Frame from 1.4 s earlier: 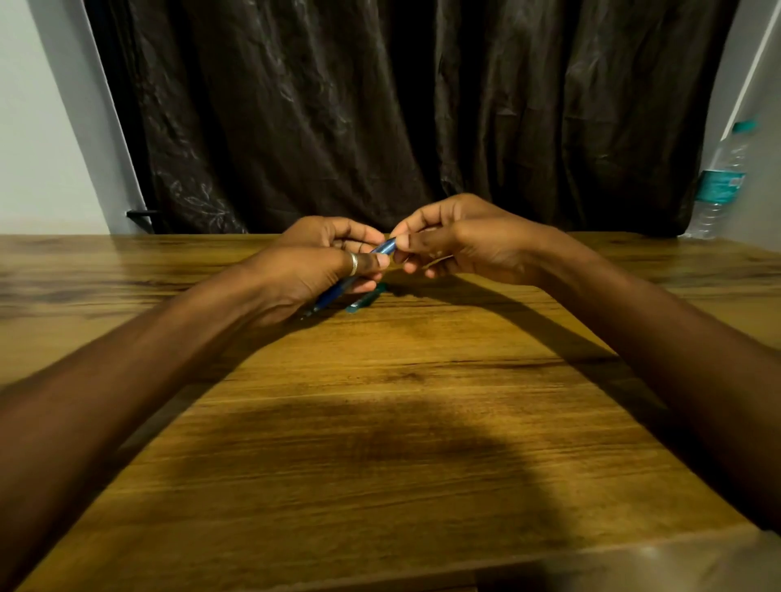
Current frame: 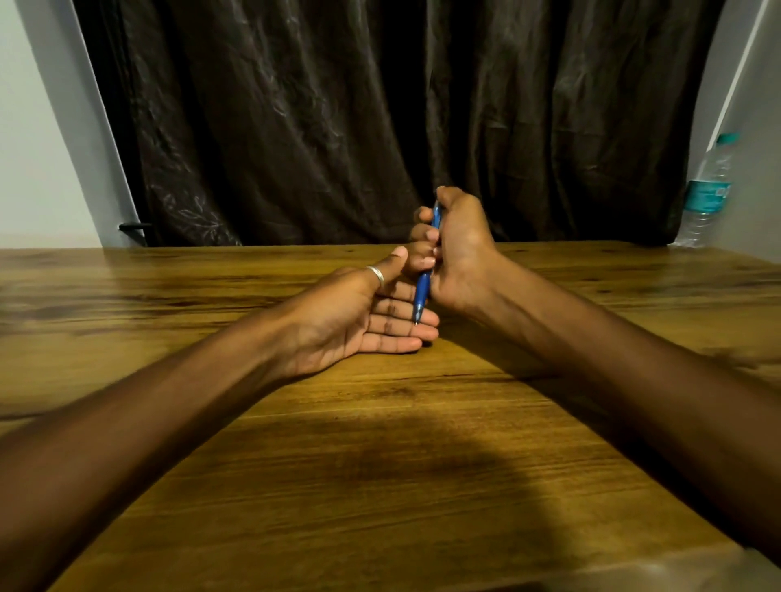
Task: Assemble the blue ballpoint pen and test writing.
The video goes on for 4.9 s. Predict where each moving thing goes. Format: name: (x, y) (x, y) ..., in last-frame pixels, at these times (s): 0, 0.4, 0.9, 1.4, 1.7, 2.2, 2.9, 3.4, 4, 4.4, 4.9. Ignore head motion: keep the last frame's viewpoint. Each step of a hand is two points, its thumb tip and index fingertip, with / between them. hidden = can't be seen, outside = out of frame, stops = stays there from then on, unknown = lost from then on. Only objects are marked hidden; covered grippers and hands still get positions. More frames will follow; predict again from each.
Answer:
blue ballpoint pen: (428, 261) (434, 256) (437, 258) (440, 258) (440, 256) (445, 250) (436, 255) (437, 254) stops
left hand: (404, 249)/(430, 303) (388, 234)/(431, 306) (387, 230)/(433, 305) (389, 231)/(434, 303) (392, 231)/(434, 303) (393, 233)/(435, 303) (394, 233)/(437, 306) (395, 235)/(438, 305) (403, 242)/(440, 307) (429, 328)/(442, 304) (423, 346)/(442, 303)
right hand: (438, 192)/(427, 218) (444, 189)/(432, 212) (447, 191)/(432, 212) (452, 193)/(436, 209) (451, 192)/(435, 208) (456, 189)/(438, 204) (451, 191)/(432, 205) (451, 189)/(432, 203) (450, 190)/(432, 203) (449, 191)/(437, 199) (452, 188)/(440, 197)

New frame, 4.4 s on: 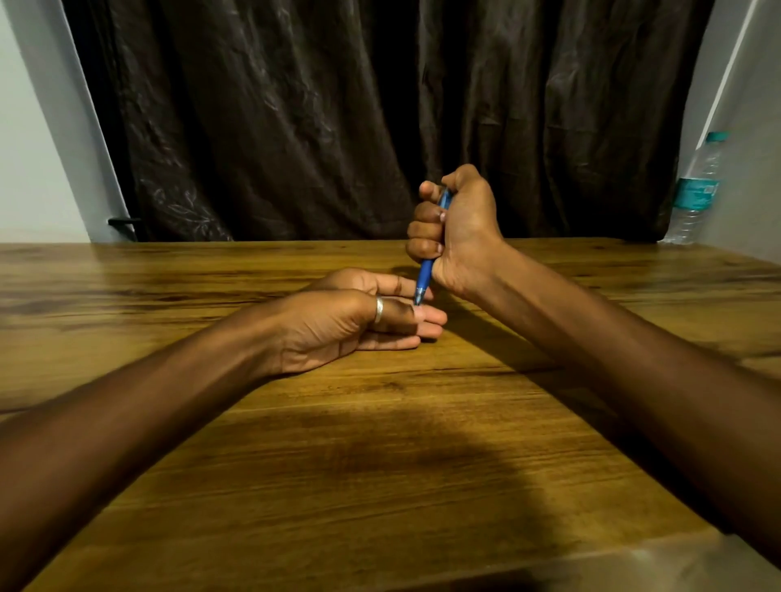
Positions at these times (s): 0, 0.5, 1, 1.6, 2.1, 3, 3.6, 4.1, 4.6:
blue ballpoint pen: (433, 247) (434, 247) (432, 247) (431, 248) (387, 245) (423, 293) (413, 310) stops
small teal and white tube: hidden hidden hidden hidden hidden (361, 300) (371, 317) (383, 316) (386, 312)
left hand: (419, 322)/(433, 299) (413, 340)/(433, 298) (416, 331)/(433, 302) (425, 308)/(431, 295) (385, 263)/(393, 268) (360, 286)/(363, 274) (377, 291)/(381, 290) (387, 304)/(390, 294) (388, 291)/(382, 270)
right hand: (441, 186)/(428, 193) (443, 183)/(431, 192) (440, 186)/(428, 194) (443, 182)/(425, 195) (405, 199)/(385, 214) (403, 286)/(413, 283) (392, 299)/(404, 298) (398, 301)/(405, 297) (395, 281)/(410, 296)

